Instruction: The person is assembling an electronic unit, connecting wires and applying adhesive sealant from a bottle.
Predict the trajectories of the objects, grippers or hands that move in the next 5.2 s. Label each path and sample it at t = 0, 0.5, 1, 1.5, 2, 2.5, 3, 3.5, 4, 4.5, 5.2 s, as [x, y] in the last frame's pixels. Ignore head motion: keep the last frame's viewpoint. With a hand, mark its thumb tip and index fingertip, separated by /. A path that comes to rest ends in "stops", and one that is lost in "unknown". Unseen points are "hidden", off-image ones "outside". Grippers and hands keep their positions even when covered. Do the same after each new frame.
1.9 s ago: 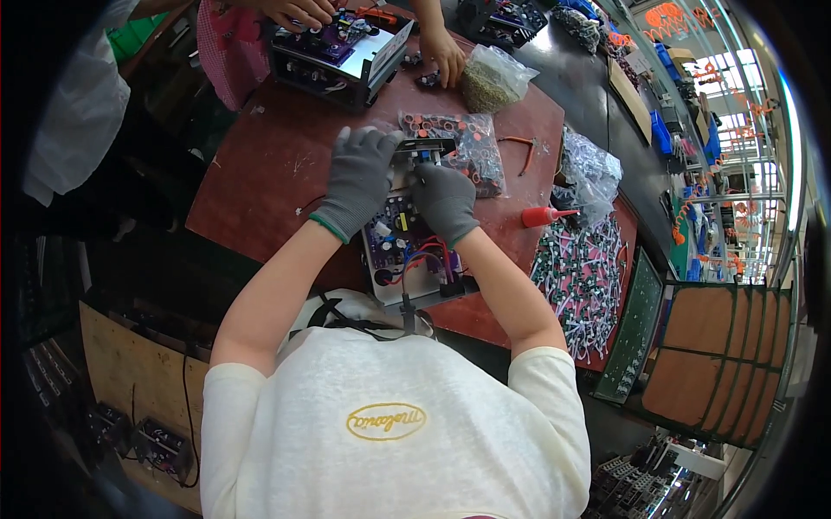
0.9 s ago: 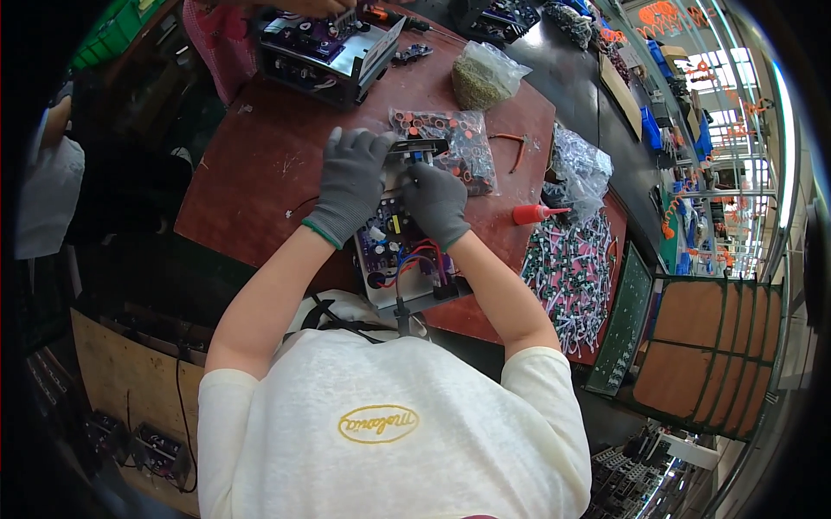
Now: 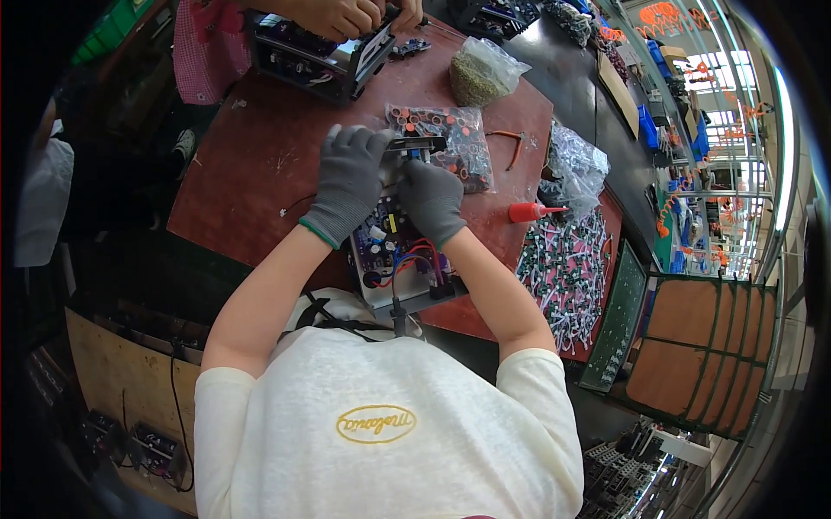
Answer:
thin black wire with white connector: [297, 201] [297, 201] [297, 201] [297, 201] [318, 192] [340, 184] [365, 175] [374, 181] [382, 186] [388, 187] [393, 189]
left hand: [381, 165]/[389, 131] [386, 163]/[385, 128] [387, 164]/[378, 130] [389, 161]/[376, 128] [349, 136]/[337, 112] [295, 190]/[297, 167] [354, 178]/[364, 157] [374, 176]/[388, 163] [365, 150]/[367, 138] [386, 162]/[392, 128] [393, 155]/[389, 128]
right hand: [401, 176]/[409, 180] [398, 171]/[408, 175] [404, 164]/[435, 119] [404, 161]/[432, 121] [431, 155]/[441, 128] [366, 209]/[358, 199] [371, 182]/[360, 167] [383, 189]/[372, 179] [399, 169]/[402, 165] [398, 161]/[397, 165] [404, 158]/[402, 171]

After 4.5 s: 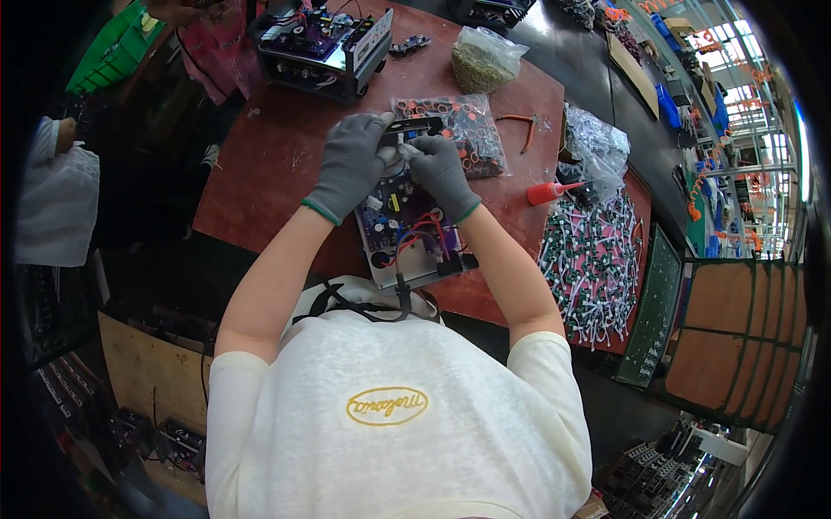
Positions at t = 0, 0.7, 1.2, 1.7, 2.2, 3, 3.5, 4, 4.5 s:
left hand: [388, 149]/[389, 116] [394, 141]/[387, 116] [395, 140]/[389, 117] [394, 137]/[387, 118] [398, 140]/[389, 117] [333, 165]/[336, 152] [363, 204]/[368, 190] [351, 168]/[342, 172] [357, 171]/[347, 171]
right hand: [401, 148]/[401, 152] [405, 144]/[405, 156] [402, 147]/[406, 149] [402, 144]/[407, 149] [418, 142]/[430, 117] [422, 139]/[420, 113] [418, 140]/[418, 112] stops

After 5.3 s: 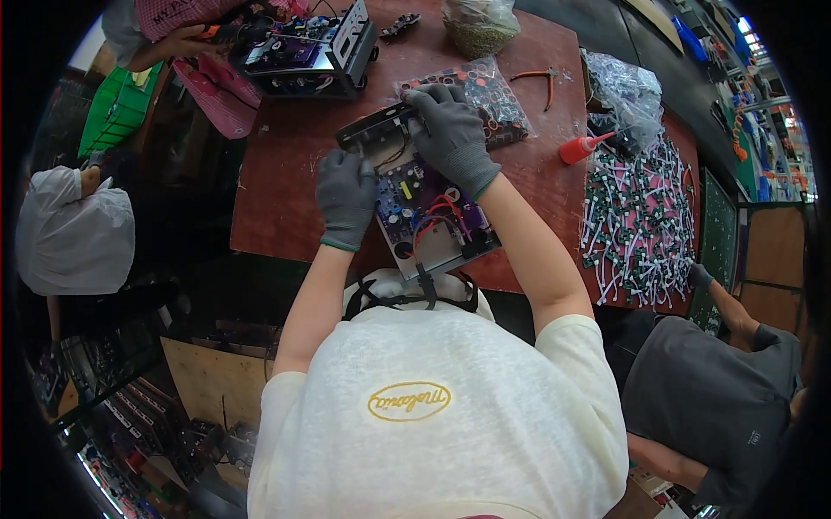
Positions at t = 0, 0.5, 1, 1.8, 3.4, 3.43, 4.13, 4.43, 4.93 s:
left hand: [367, 162]/[359, 164] [368, 163]/[360, 158] [367, 163]/[359, 164] [369, 163]/[361, 163] [364, 146]/[339, 108] [364, 146]/[339, 108] [399, 154]/[388, 145] [395, 154]/[388, 150] [403, 162]/[394, 161]
right hand: [415, 122]/[411, 96] [414, 121]/[410, 95] [414, 121]/[410, 95] [414, 120]/[410, 95] [407, 112]/[393, 95] [408, 113]/[393, 96] [427, 135]/[437, 134] [424, 144]/[432, 148] [430, 150]/[438, 151]

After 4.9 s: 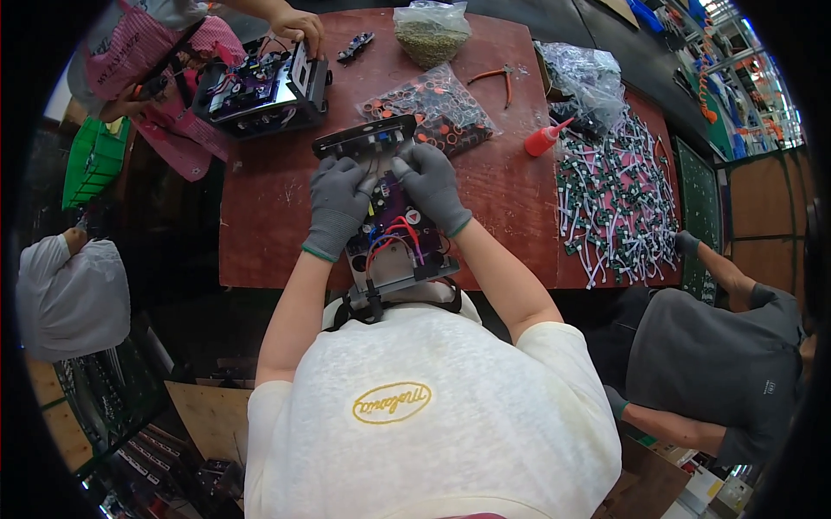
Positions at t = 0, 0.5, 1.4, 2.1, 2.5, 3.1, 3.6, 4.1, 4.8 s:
left hand: [372, 179]/[363, 180] [369, 184]/[363, 185] [382, 174]/[370, 174] [378, 178]/[367, 184] [382, 177]/[372, 175] [384, 173]/[372, 163] stops
right hand: [396, 164]/[404, 164] [382, 161]/[402, 161] [395, 155]/[405, 159] [384, 158]/[398, 158] [384, 157]/[397, 160] [391, 147]/[427, 102] [390, 149]/[414, 106] [442, 140]/[453, 108] [541, 139]/[543, 137]

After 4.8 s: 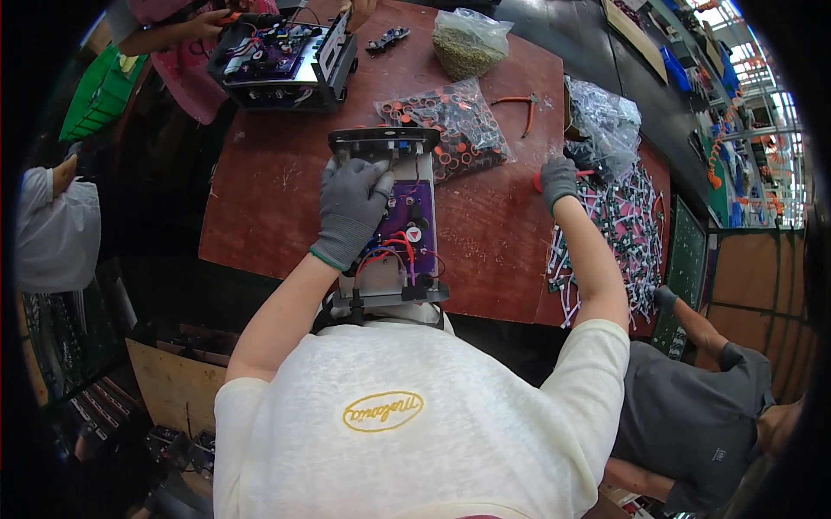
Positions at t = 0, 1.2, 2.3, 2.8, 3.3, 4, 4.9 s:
red adhesive squeeze bottle: [551, 180] [448, 94] [433, 92] [429, 90] [431, 90] [437, 89] [461, 165]
right hand: [548, 173]/[550, 171] [423, 99]/[441, 84] [404, 96]/[432, 76] [400, 98]/[425, 76] [404, 96]/[427, 75] [408, 95]/[432, 76] [425, 161]/[453, 149]

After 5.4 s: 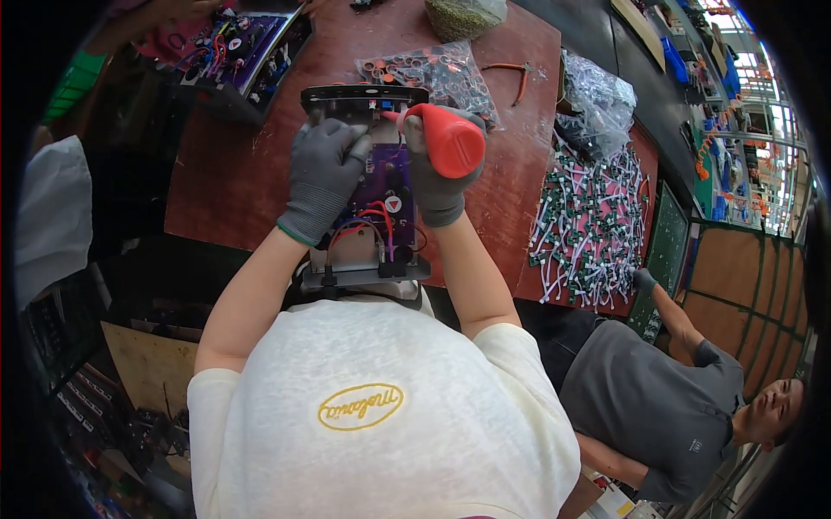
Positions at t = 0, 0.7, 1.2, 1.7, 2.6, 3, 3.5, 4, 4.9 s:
open metal electronic unit with purple circuit board: [366, 186] [366, 186] [367, 185] [366, 186] [361, 186] [357, 183] [318, 196] stops
red adhesive squeeze bottle: [447, 138] [436, 139] [433, 143] [427, 147] [517, 144] [519, 144] [460, 99] [439, 80] [439, 76]
left hand: [366, 141]/[361, 132] [366, 141]/[360, 131] [366, 142]/[361, 131] [366, 142]/[360, 132] [326, 79]/[321, 70] [310, 82]/[319, 81] [232, 105]/[255, 106] stops
right hand: [398, 124]/[436, 115] [395, 122]/[432, 114] [394, 125]/[433, 114] [393, 132]/[430, 121] [515, 133]/[501, 130] [526, 136]/[507, 134] [456, 83]/[445, 88] [427, 60]/[421, 69] [423, 56]/[414, 66]

